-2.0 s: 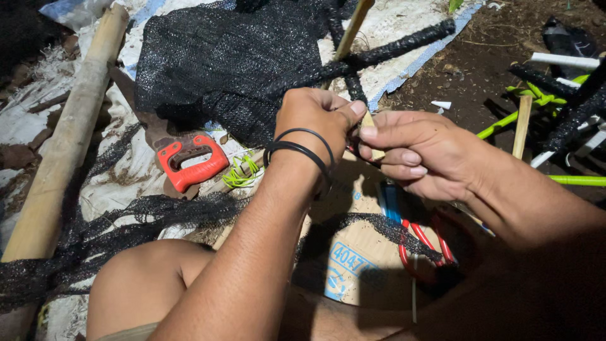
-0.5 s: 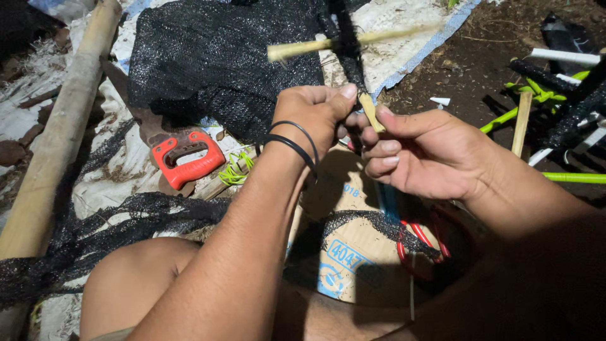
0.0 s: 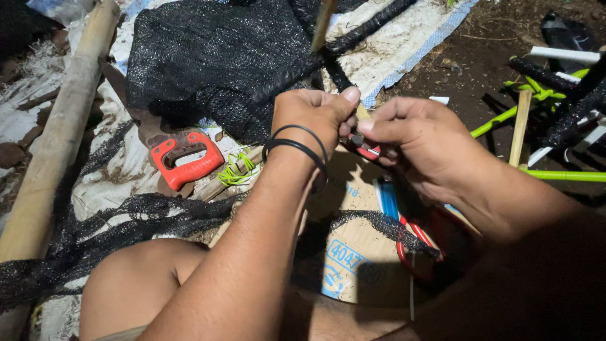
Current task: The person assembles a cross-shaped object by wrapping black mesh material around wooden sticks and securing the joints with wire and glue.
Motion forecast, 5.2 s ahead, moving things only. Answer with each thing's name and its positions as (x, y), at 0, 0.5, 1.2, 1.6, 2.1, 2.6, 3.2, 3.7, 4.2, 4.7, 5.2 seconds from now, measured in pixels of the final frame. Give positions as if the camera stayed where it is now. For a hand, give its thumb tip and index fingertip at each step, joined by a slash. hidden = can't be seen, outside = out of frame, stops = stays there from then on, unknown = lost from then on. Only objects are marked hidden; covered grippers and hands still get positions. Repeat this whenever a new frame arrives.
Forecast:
mesh-wrapped wooden cross: (327, 57) (327, 65) (336, 59) (327, 65) (333, 76) (348, 53) (319, 57) (346, 77) (379, 89) (383, 83) (386, 93)
long black mesh strip: (194, 213) (191, 216) (194, 217) (201, 217) (199, 218) (183, 221) (190, 219) (182, 222) (186, 224) (183, 229) (217, 221)
left hand: (356, 93)/(350, 119) (360, 98)/(361, 119) (330, 94)/(326, 107) (355, 95)/(346, 105) (354, 93)/(353, 111) (349, 93)/(352, 101) (356, 94)/(354, 102) (368, 101)/(363, 122) (395, 128)/(388, 139) (381, 144)/(370, 154) (410, 145)/(385, 156)
right hand: (365, 123)/(372, 124) (373, 110)/(361, 123) (380, 99)/(369, 118) (370, 118)/(376, 121) (380, 99)/(362, 116) (393, 94)/(377, 109) (366, 119)/(381, 119) (401, 84)/(372, 108) (390, 92)/(363, 106) (394, 98)/(378, 111) (383, 108)/(397, 109)

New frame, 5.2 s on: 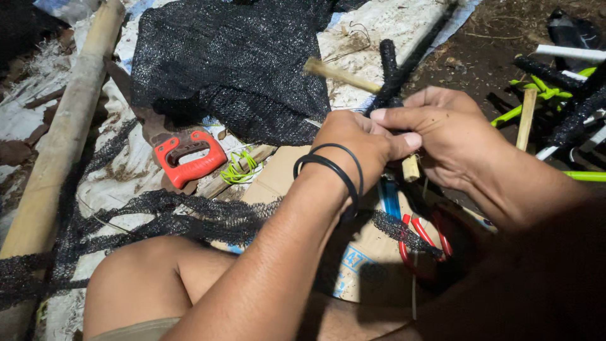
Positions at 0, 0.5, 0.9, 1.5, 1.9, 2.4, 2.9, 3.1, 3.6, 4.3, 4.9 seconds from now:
mesh-wrapped wooden cross: (390, 92) (368, 96) (360, 95) (360, 112) (347, 110) (366, 108) (347, 103) (339, 99) (373, 97) (357, 95) (372, 97)
long black mesh strip: (223, 218) (202, 224) (200, 227) (211, 229) (201, 227) (201, 229) (207, 229) (203, 226) (199, 225) (230, 223) (213, 225)
left hand: (414, 143)/(389, 154) (377, 144)/(377, 145) (369, 158)/(366, 168) (379, 179)/(369, 189) (374, 168)/(370, 174) (370, 170)/(368, 177) (383, 161)/(374, 165) (387, 165)/(384, 174) (366, 166)/(362, 178) (383, 168)/(355, 183) (369, 167)/(366, 183)
right hand: (387, 107)/(401, 107) (387, 113)/(360, 118) (369, 122)/(357, 127) (353, 147)/(355, 136) (367, 122)/(341, 129) (368, 126)/(355, 128) (368, 116)/(340, 137) (371, 117)/(338, 122) (383, 107)/(363, 112) (355, 116)/(357, 128) (374, 109)/(360, 116)

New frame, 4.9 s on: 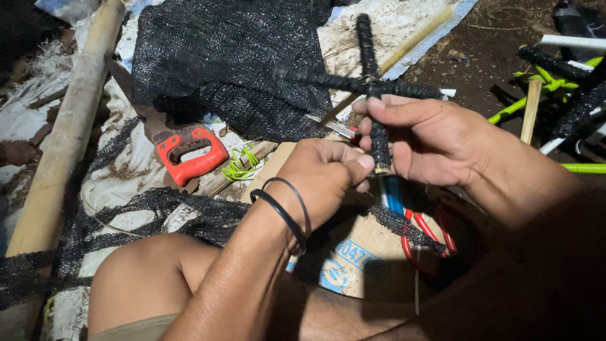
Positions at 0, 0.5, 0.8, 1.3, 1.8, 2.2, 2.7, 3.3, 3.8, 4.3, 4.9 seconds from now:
mesh-wrapped wooden cross: (373, 89) (368, 97) (352, 90) (360, 81) (361, 98) (375, 101) (370, 98) (361, 72) (367, 97) (359, 104) (349, 85)
long black mesh strip: (214, 222) (217, 222) (217, 223) (208, 224) (218, 223) (224, 219) (229, 227) (219, 228) (218, 227) (229, 229) (160, 198)
left hand: (371, 160)/(368, 177) (377, 160)/(376, 185) (380, 151)/(380, 176) (373, 156)/(370, 176) (369, 169)/(365, 186) (360, 151)/(358, 149) (372, 157)/(364, 171) (372, 148)/(376, 154) (371, 171)/(372, 171) (394, 167)/(369, 179) (342, 96)/(338, 118)
right hand: (375, 101)/(361, 108) (364, 112)/(371, 118) (365, 98)/(356, 125) (370, 114)/(354, 119) (351, 135)/(360, 127) (363, 115)/(359, 124) (350, 133)/(391, 129) (383, 90)/(347, 112) (367, 109)/(372, 118) (347, 131)/(378, 127) (361, 133)/(341, 83)

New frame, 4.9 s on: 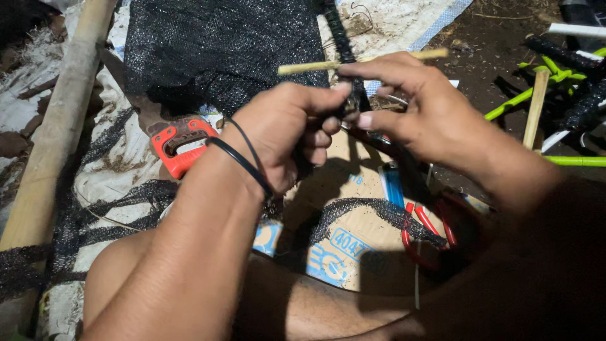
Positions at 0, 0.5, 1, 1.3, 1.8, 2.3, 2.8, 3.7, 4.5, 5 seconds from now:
mesh-wrapped wooden cross: (348, 76) (372, 101) (351, 170) (336, 182) (318, 191) (313, 193) (321, 203) (307, 215) (301, 218) (304, 224)
blue lighter: (393, 188) (393, 188) (393, 188) (393, 188) (393, 188) (405, 170) (419, 151) (392, 147) (383, 141) (370, 139)
translucent glue stick: (383, 185) (383, 185) (383, 185) (383, 185) (383, 185) (385, 168) (387, 149) (342, 116) (325, 120) (314, 130)
long black mesh strip: (151, 194) (156, 199) (178, 204) (183, 206) (190, 207) (181, 208) (182, 207) (166, 210) (165, 210) (172, 213)
left hand: (341, 88)/(337, 110) (367, 64)/(339, 108) (340, 71)/(327, 83) (332, 84)/(318, 92) (315, 117)/(306, 116) (312, 119)/(301, 127) (319, 129)/(309, 135) (326, 134)/(313, 139) (315, 134)/(302, 141) (318, 137)/(304, 142)
right hand: (360, 126)/(340, 74) (364, 107)/(349, 100) (345, 107)/(330, 118) (342, 120)/(337, 132) (382, 168)/(395, 159) (374, 190)/(384, 158) (384, 125)/(383, 121) (363, 104)/(355, 106) (371, 117)/(364, 105) (375, 108)/(365, 92)

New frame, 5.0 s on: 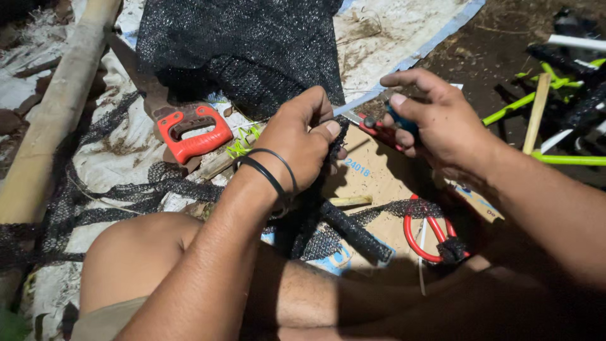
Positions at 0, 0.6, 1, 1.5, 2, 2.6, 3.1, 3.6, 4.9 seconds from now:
mesh-wrapped wooden cross: (320, 208) (320, 212) (317, 213) (320, 214) (321, 217) (322, 220) (326, 222) stops
blue lighter: (402, 117) (400, 146) (394, 132) (404, 147) (401, 152) (396, 143) (395, 141) (391, 148) (388, 133)
translucent glue stick: (356, 102) (361, 109) (350, 107) (358, 106) (360, 109) (359, 112) (362, 115) (366, 114) (369, 115)
long black mesh strip: (194, 189) (196, 193) (190, 197) (195, 199) (197, 199) (195, 200) (198, 202) stops
left hand: (338, 125)/(325, 128) (342, 129)/(329, 134) (331, 127)/(321, 135) (335, 131)/(322, 138) (339, 132)/(325, 135) (342, 133)/(330, 139) (345, 137)/(333, 140) stops
right hand: (393, 101)/(383, 86) (389, 122)/(391, 112) (393, 109)/(398, 109) (404, 121)/(399, 110) (399, 125)/(395, 108) (393, 119)/(397, 106) (393, 118)/(402, 113) (388, 119)/(400, 114) (376, 131)/(400, 114)

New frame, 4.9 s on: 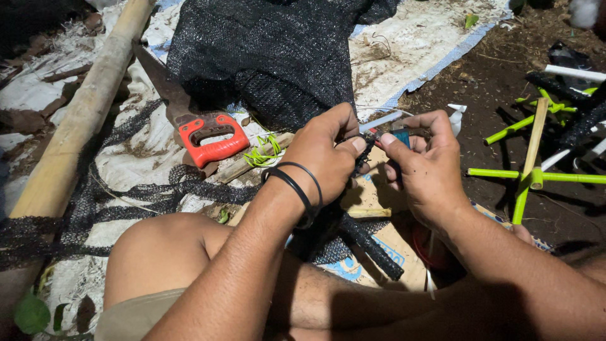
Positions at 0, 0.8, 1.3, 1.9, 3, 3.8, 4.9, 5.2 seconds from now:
mesh-wrapped wooden cross: (339, 218) (342, 219) (348, 223) (353, 228) stops
blue lighter: (396, 139) (395, 180) (399, 195) stops
translucent glue stick: (381, 121) (375, 121) (391, 117) (410, 113) (372, 130) (368, 142) (393, 104) (420, 100)
long black mesh strip: (220, 193) (222, 192) (224, 192) (227, 191) (233, 190) stops
left hand: (362, 141)/(348, 142) (359, 138)/(346, 140) (377, 147)/(371, 143) (369, 155)/(359, 155) (358, 143)/(351, 152) (354, 142)/(350, 152) stops
right hand: (383, 139)/(406, 125) (384, 154)/(394, 133) (391, 153)/(378, 127) (414, 103)/(418, 107) (368, 126)/(368, 131) (369, 135)/(358, 142) (401, 90)/(386, 94) (427, 88)/(413, 91)

